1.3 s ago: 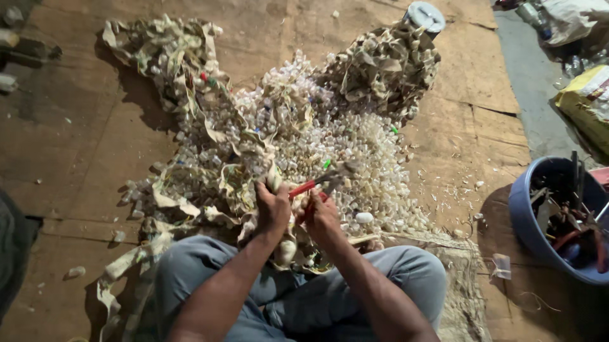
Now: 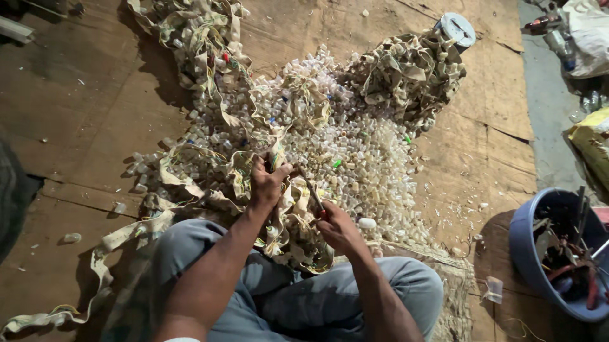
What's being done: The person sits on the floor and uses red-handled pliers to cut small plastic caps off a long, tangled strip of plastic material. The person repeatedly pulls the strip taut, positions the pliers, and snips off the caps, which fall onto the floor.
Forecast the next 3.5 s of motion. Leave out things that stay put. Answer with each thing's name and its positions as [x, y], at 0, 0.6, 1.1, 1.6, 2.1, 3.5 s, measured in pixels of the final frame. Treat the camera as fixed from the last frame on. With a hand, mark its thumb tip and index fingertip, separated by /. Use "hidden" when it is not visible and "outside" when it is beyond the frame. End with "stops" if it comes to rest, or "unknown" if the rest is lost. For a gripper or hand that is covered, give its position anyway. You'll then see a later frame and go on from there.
red-handled pliers: [312, 193] [312, 192] [313, 194] [326, 185] [326, 177] hidden
long tangled beige strip with caps: [277, 157] [278, 156] [273, 155] [284, 164] [271, 153] [309, 179]
left hand: [289, 166]/[282, 155] [291, 167]/[284, 159] [282, 164]/[279, 152] [289, 172]/[291, 171] [276, 163]/[279, 159] [313, 184]/[308, 194]
right hand: [317, 222]/[319, 218] [307, 216]/[320, 207] [305, 206]/[310, 220] [320, 182]/[308, 181] [317, 190]/[312, 190] [315, 188]/[314, 180]

